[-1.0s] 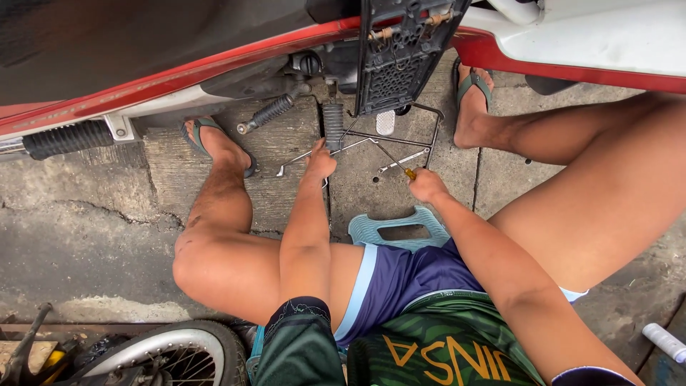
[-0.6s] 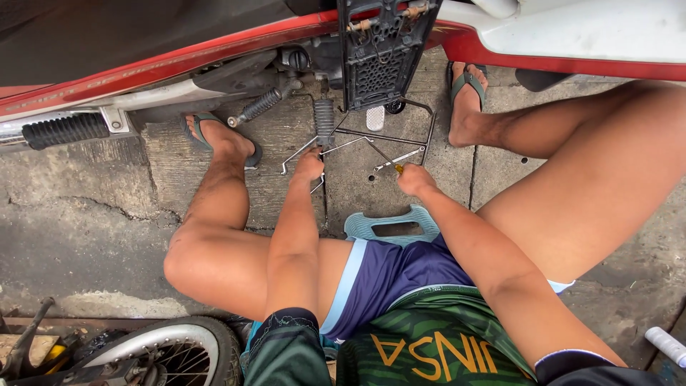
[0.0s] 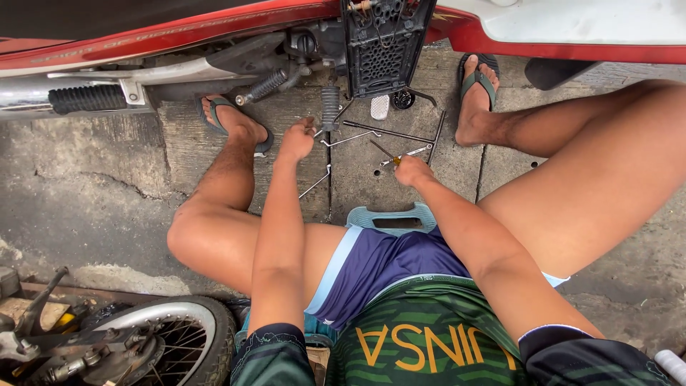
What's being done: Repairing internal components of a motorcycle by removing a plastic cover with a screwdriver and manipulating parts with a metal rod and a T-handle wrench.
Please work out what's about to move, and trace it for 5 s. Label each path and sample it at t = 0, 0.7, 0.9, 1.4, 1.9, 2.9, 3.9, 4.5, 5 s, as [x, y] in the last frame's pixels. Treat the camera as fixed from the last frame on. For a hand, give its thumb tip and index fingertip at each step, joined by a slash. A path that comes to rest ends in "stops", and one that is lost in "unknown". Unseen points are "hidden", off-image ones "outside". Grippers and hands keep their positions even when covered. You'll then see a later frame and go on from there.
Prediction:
yellow-handled screwdriver: [391, 157] [393, 159] [394, 160] [404, 150] [402, 143] [393, 164] stops
dark metal T-handle wrench: [399, 134] [399, 134] [399, 134] [399, 134] [399, 134] [399, 134] [399, 134] [406, 151] [438, 213]
left hand: [315, 129]/[313, 121] [339, 139]/[335, 135] [343, 143]/[339, 136] [344, 145]/[346, 138] [330, 147]/[339, 144] [343, 168]/[344, 157] [345, 174]/[348, 162] [359, 163]/[360, 153] [370, 187]/[368, 169]
right hand: [395, 167]/[403, 166] [399, 166]/[403, 162] [400, 166]/[403, 161] [405, 153]/[408, 148] [404, 147]/[404, 142] [414, 159]/[414, 139] [442, 164]/[434, 146] [434, 169]/[430, 164] [490, 193]/[477, 184]

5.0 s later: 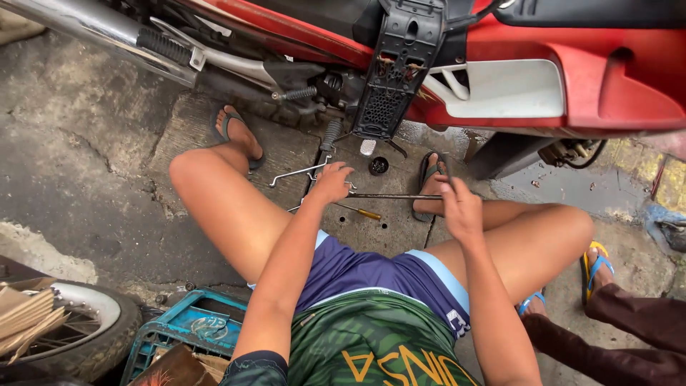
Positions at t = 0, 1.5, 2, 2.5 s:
dark metal T-handle wrench: [403, 196] [400, 178] [410, 191] [437, 195]
left hand: [350, 184]/[353, 173] [327, 128]/[329, 135] [345, 149]/[346, 152] [343, 82]/[350, 88]
right hand: [445, 186]/[437, 179] [450, 176]/[429, 175] [459, 190]/[446, 181] [493, 244]/[466, 205]

